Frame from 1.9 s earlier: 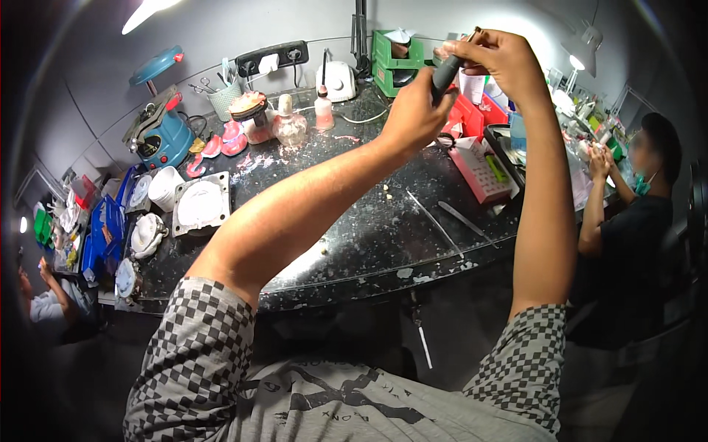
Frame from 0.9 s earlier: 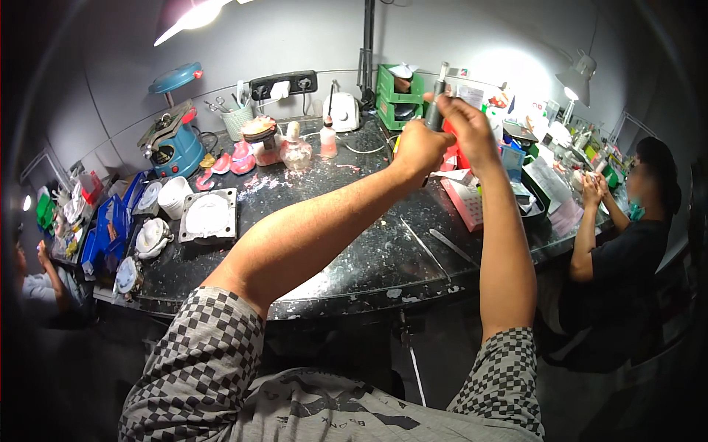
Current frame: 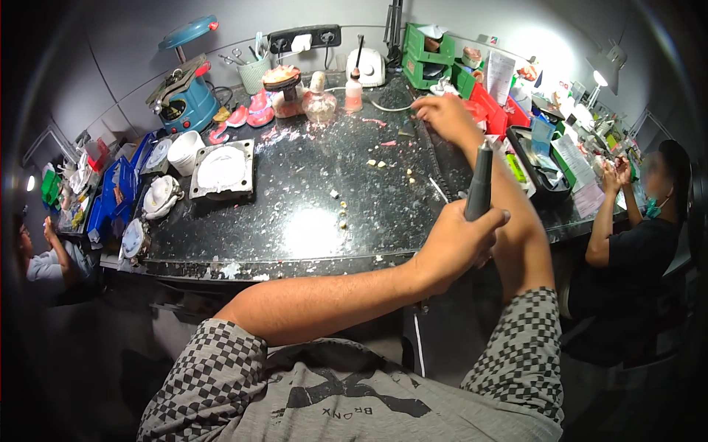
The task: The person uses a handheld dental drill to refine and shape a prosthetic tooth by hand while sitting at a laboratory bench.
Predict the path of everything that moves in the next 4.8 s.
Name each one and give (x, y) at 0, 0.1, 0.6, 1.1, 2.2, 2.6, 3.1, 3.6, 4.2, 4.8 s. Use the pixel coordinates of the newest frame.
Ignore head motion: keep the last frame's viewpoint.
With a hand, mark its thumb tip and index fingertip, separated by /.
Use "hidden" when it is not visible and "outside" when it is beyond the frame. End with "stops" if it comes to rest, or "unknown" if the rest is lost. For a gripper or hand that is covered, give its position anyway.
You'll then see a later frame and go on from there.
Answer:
grey dental drill handpiece: (479, 193) (468, 189) (459, 184) (460, 185) (504, 221) (514, 190) (526, 172) (541, 193) (546, 250) (497, 351)
thin metal drill bur: hidden hidden (478, 116) (481, 123) (550, 180) (553, 170) (556, 159) (558, 149) hidden hidden
left hand: (507, 214)/(494, 227) (495, 210)/(484, 221) (484, 207)/(472, 214) (483, 210)/(471, 218) (502, 267)/(489, 250) (530, 231)/(519, 224) (547, 193)/(541, 206) (559, 214)/(549, 210) (543, 277)/(544, 254) (472, 353)/(509, 327)
right hand: (425, 110)/(416, 107) (441, 98)/(430, 87) (488, 119)/(473, 103) (487, 126)/(475, 108) (500, 271)/(502, 268) (417, 307)/(429, 300) (510, 310)/(514, 301) (512, 306)/(508, 295) (499, 288)/(495, 273) (512, 334)/(513, 312)

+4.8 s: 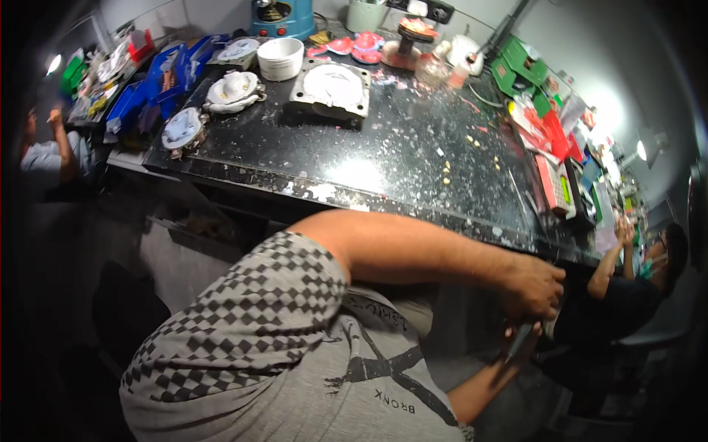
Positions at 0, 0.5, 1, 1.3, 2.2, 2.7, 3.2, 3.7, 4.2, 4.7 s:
grey dental drill handpiece: (520, 337) (575, 214) (545, 135) (561, 144) (560, 143) (560, 148) (562, 147) (552, 141) (554, 143) (556, 149)
ivory prosthetic tooth: (448, 164) (448, 164) (448, 164) (448, 164) (462, 145) (450, 146) stops
ivory prosthetic tooth: (446, 170) (446, 170) (446, 170) (446, 170) (446, 170) (448, 185) (464, 146) stops
ivory prosthetic tooth: (446, 180) (446, 180) (446, 180) (446, 180) (446, 180) (446, 180) (446, 180) (455, 163) (452, 161) (450, 158)
left hand: (511, 331)/(544, 316) (492, 155)/(520, 140) (439, 155)/(446, 149) (406, 106)/(408, 97) (460, 149)/(462, 144) (455, 180)/(458, 179) (460, 153)/(464, 144) (454, 164)/(457, 162) (497, 175)/(500, 171) (474, 105)/(473, 104)
right hand: (531, 327)/(531, 311) (572, 206)/(562, 200) (533, 99)/(539, 94) (551, 109)/(556, 106) (550, 107)/(554, 106) (550, 108)/(554, 107) (551, 107)/(554, 106) (544, 104)/(543, 104) (553, 106)/(552, 106) (534, 102)/(540, 94)

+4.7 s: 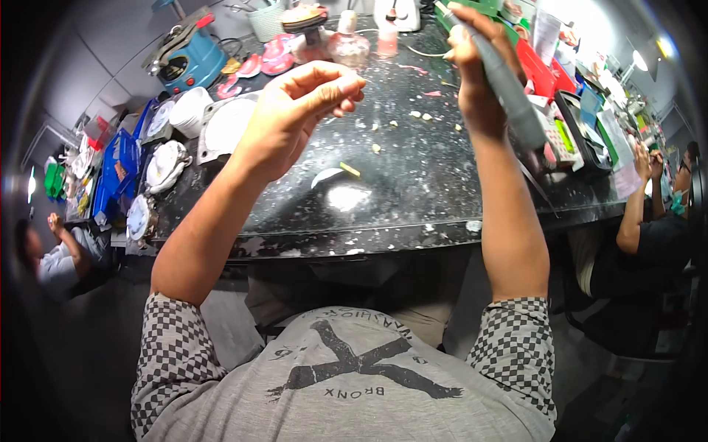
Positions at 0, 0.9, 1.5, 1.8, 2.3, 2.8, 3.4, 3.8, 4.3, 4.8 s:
grey dental drill handpiece: (509, 91) (412, 148) outside (441, 12) (455, 11) (509, 11) (391, 119) (389, 119) (386, 123) (382, 120)
ivory prosthetic tooth: hidden (362, 91) (340, 92) (330, 92) (337, 91) (333, 82) (347, 109) stops
thin metal drill bur: hidden (349, 54) hidden hidden hidden hidden (320, 88) stops
left hand: (346, 86)/(356, 81) (327, 88)/(343, 82) (300, 87)/(320, 87) (283, 79)/(307, 75) (289, 80)/(301, 72) (290, 78)/(304, 71) (299, 94)/(314, 86) stops
right hand: (448, 36)/(454, 21) (355, 100)/(355, 75) outside (411, 9)/(413, 7) (425, 5)/(427, 8) outside (343, 112)/(348, 79) stops

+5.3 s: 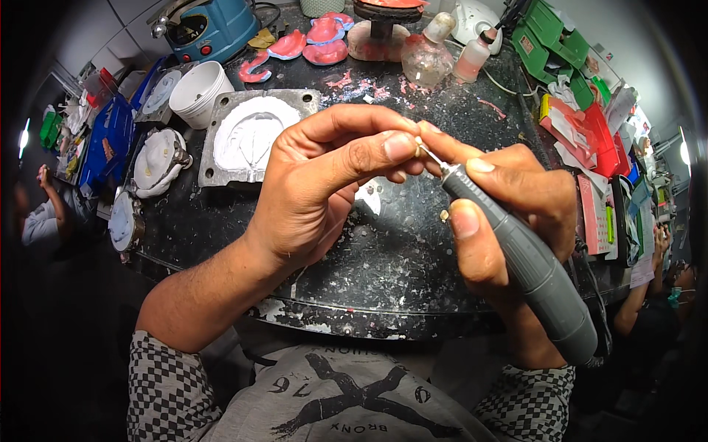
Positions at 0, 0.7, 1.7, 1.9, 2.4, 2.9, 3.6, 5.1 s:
grey dental drill handpiece: (529, 263) (531, 262) (532, 260) (533, 261) (537, 255) (530, 252) (533, 254) (573, 279)
left hand: (387, 143)/(406, 126) (390, 142)/(406, 128) (386, 144)/(405, 126) (387, 145)/(405, 127) (390, 136)/(410, 122) (391, 132)/(408, 121) (389, 139)/(407, 123) (392, 113)/(422, 126)
right hand: (460, 204)/(491, 163) (460, 201)/(490, 161) (459, 199)/(487, 157) (458, 197)/(485, 159) (470, 202)/(494, 160) (456, 199)/(482, 156) (458, 191)/(483, 156) (523, 221)/(536, 203)

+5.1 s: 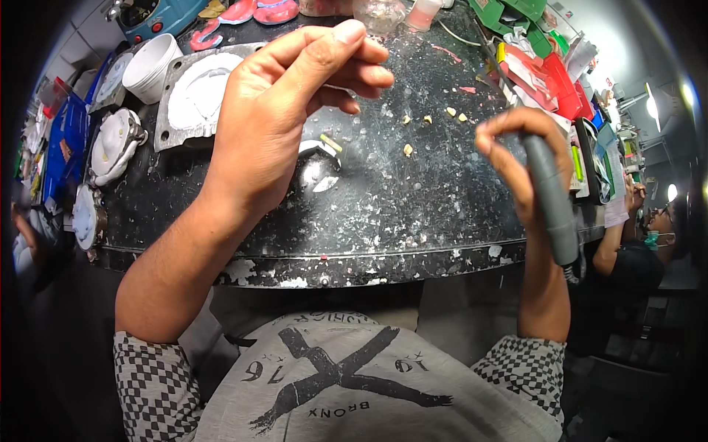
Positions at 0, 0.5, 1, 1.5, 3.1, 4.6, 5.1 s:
grey dental drill handpiece: (551, 199) (544, 203) (571, 153) (476, 167) (510, 152) (506, 168) (506, 166)
thin metal drill bur: hidden hidden hidden (434, 22) (410, 64) (396, 89) (396, 90)
left hand: (344, 35)/(375, 51) (347, 49)/(363, 60) (368, 73)/(355, 64) (371, 75)/(386, 72) (358, 76)/(371, 64) (355, 86)/(375, 72) (359, 91)/(372, 74)
right hand: (489, 146)/(500, 127) (500, 156)/(510, 145) (516, 103)/(530, 92) (413, 106)/(414, 79) (444, 112)/(462, 64) (423, 124)/(443, 93) (416, 121)/(439, 96)

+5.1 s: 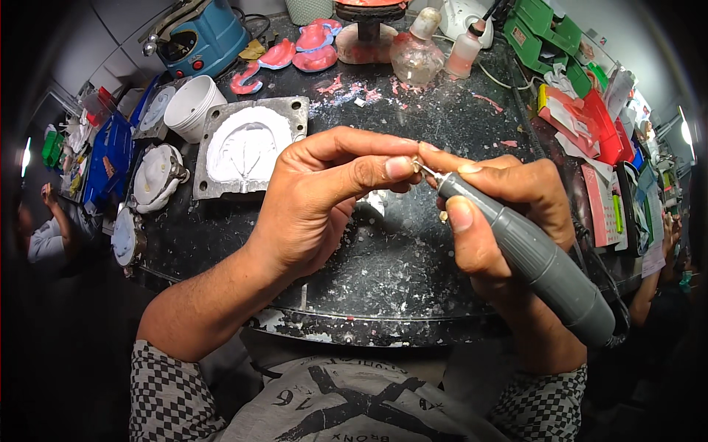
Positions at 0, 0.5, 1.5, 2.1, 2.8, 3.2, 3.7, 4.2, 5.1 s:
grey dental drill handpiece: (533, 254) (535, 254) (555, 258) (545, 252) (555, 253) (561, 267) (609, 211) (579, 237) (591, 224)
ivory prosthetic tooth: (416, 165) (417, 168) (418, 166) (419, 168) (422, 176) (410, 160) (488, 190) (524, 206) hidden
thin metal drill bur: (427, 169) (427, 170) (441, 174) (432, 170) (436, 177) (485, 113) hidden hidden (522, 107)
left hand: (391, 167)/(404, 147) (390, 168)/(404, 147) (391, 169)/(407, 145) (391, 170)/(407, 150) (393, 172)/(407, 156) (387, 159)/(406, 137) (379, 122)/(408, 112) (363, 118)/(383, 113) (413, 150)/(434, 146)
right hand: (446, 201)/(470, 177) (448, 198)/(476, 180) (481, 207)/(499, 183) (463, 199)/(485, 177) (472, 202)/(487, 179) (501, 185)/(508, 126) (552, 117)/(575, 74) (531, 212)/(531, 187) (515, 167)/(524, 126)

